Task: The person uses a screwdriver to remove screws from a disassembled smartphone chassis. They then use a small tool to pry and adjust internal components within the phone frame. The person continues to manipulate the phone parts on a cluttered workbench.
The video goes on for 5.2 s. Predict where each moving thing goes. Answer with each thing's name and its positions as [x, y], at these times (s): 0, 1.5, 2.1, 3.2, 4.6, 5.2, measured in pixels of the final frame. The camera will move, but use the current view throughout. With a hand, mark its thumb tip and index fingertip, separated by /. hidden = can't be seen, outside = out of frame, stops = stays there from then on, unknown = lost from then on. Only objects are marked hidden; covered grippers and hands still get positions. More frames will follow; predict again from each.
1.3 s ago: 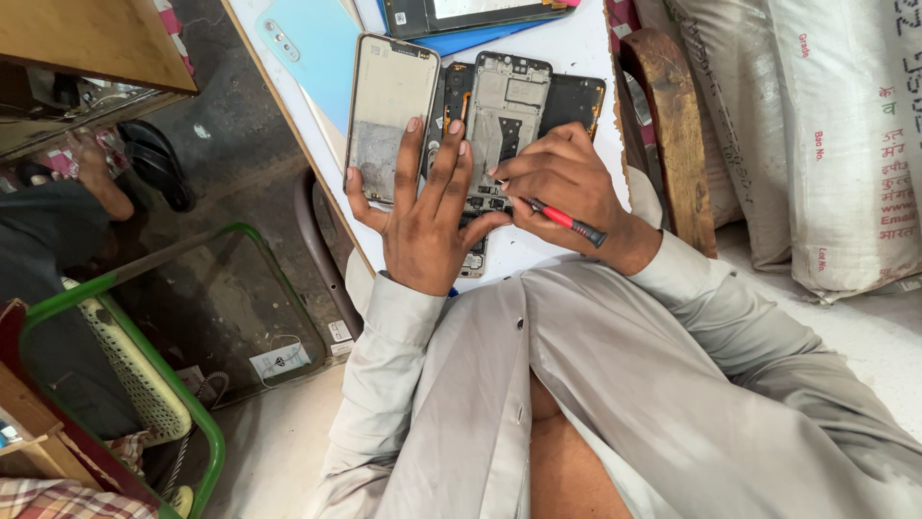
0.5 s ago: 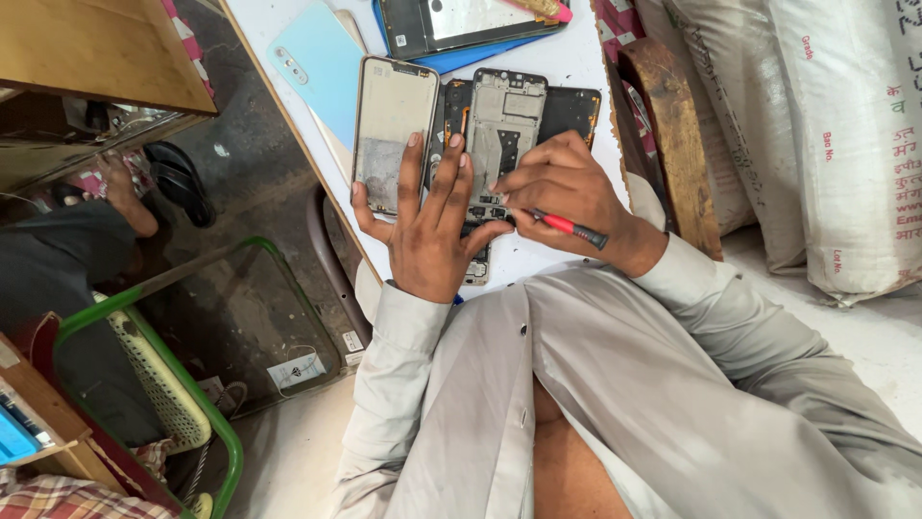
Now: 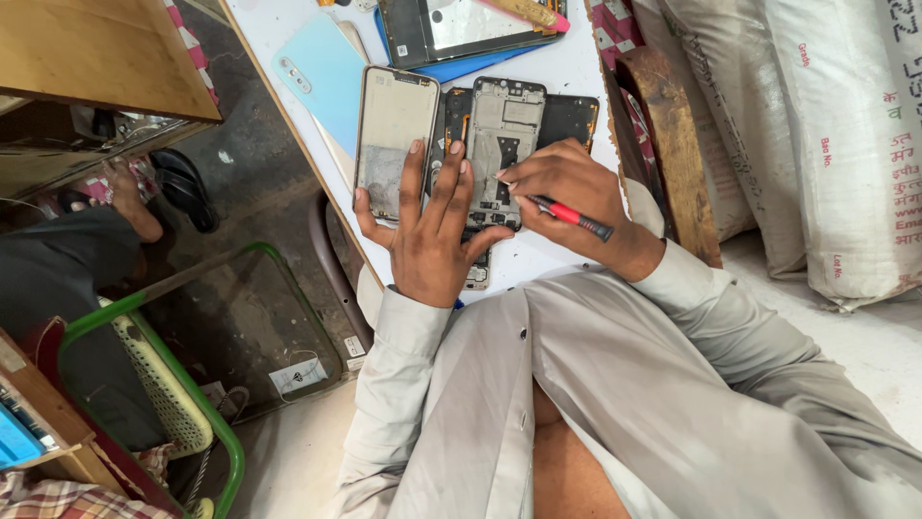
red and black screwdriver: [558, 211] [568, 210] [593, 264] [722, 59] [659, 83] [654, 82]
left hand: [513, 238]/[466, 169] [516, 238]/[465, 163] [506, 256]/[504, 245] [301, 214]/[279, 232] [350, 198]/[329, 188] [349, 197]/[329, 189]
right hand: [517, 202]/[518, 192] [523, 210]/[529, 196] [540, 277]/[539, 261] [704, 32]/[693, 26] [640, 68]/[638, 55] [629, 76]/[635, 56]

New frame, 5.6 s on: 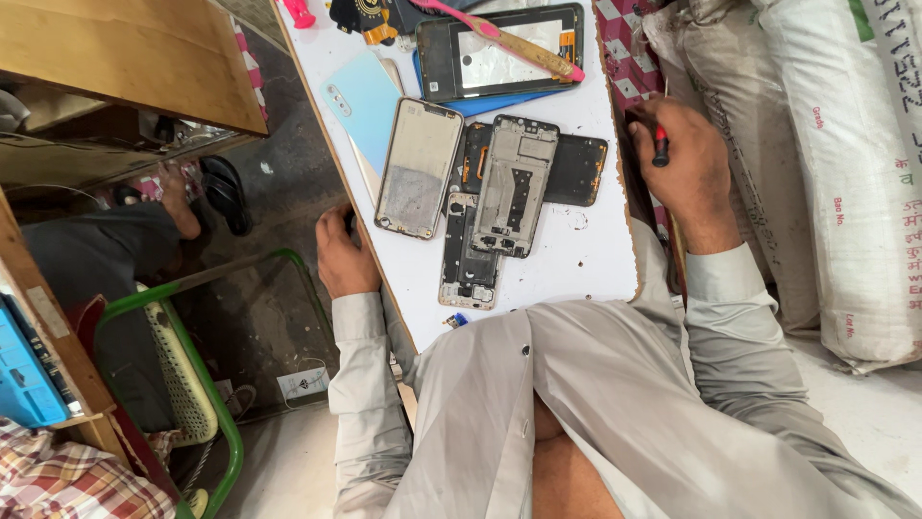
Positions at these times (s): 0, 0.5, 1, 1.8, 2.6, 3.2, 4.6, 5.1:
red and black screwdriver: [658, 136] [639, 214] [556, 235] [562, 236] [558, 230] [559, 237] [559, 247] [565, 241]
left hand: [365, 216]/[347, 205] [474, 256]/[434, 207] [516, 258]/[490, 195] [514, 254]/[493, 201] [511, 251]/[491, 199] [511, 253]/[492, 202] stops
right hand: [638, 122]/[647, 103] [607, 205]/[592, 199] [529, 237]/[523, 223] [530, 233]/[532, 224] [529, 226]/[528, 216] [531, 230]/[527, 219] [530, 241]/[526, 235] [533, 240]/[531, 231]

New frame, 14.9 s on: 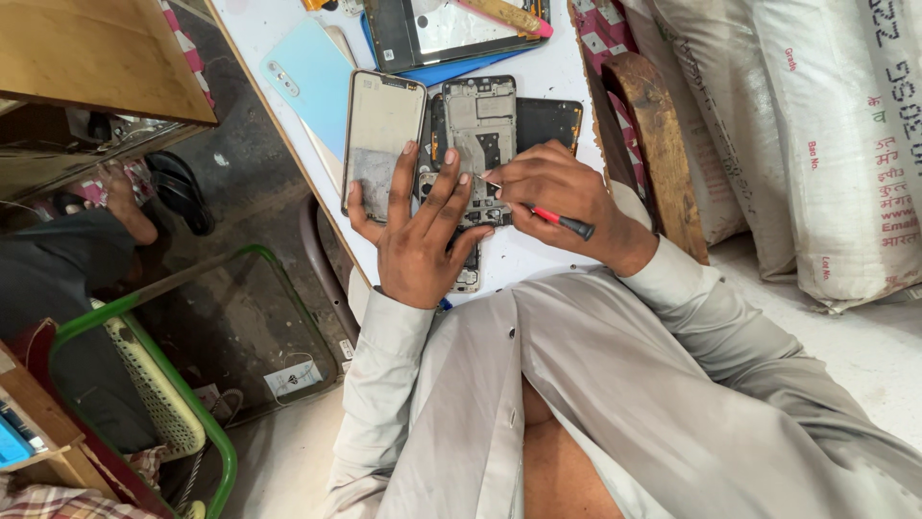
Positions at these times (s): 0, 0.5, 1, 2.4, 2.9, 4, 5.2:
red and black screwdriver: [540, 213] [538, 213] [539, 212] [540, 209] [540, 215] [624, 175] [500, 122]
grey metal phone midframe: [480, 150] [480, 152] [480, 153] [481, 152] [483, 157] [487, 171] [445, 97]
left hand: [492, 234]/[468, 183] [491, 235]/[467, 183] [492, 235]/[468, 184] [494, 235]/[470, 183] [495, 242]/[472, 189] [490, 237]/[450, 192] [465, 145]/[420, 80]
right hand: [510, 204]/[505, 197] [506, 207]/[504, 198] [507, 206]/[504, 198] [508, 205]/[507, 195] [509, 212]/[508, 204] [616, 212]/[577, 150] [472, 111]/[466, 99]

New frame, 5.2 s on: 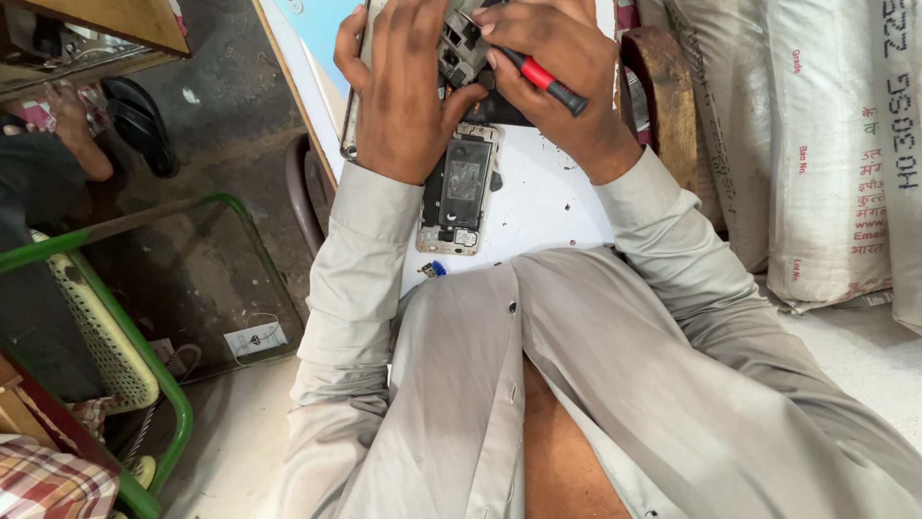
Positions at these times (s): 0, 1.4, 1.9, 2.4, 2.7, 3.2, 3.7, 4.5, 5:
red and black screwdriver: [524, 63] [536, 51] [535, 60] [541, 59] [543, 57] [546, 51] [543, 53] [542, 52] [543, 59]
left hand: [476, 93]/[442, 3] [429, 22]/[445, 2] [434, 24]/[446, 7] [435, 18]/outside [435, 23]/[442, 1] [439, 24]/[444, 4] [438, 27]/outside stops
right hand: [495, 48]/[491, 30] [499, 34]/[499, 15] [498, 45]/[497, 36] [505, 36]/[500, 15] [510, 39]/[498, 18] [514, 35]/[502, 14] [505, 36]/[502, 18] [504, 35]/[501, 17] [507, 42]/[499, 26]

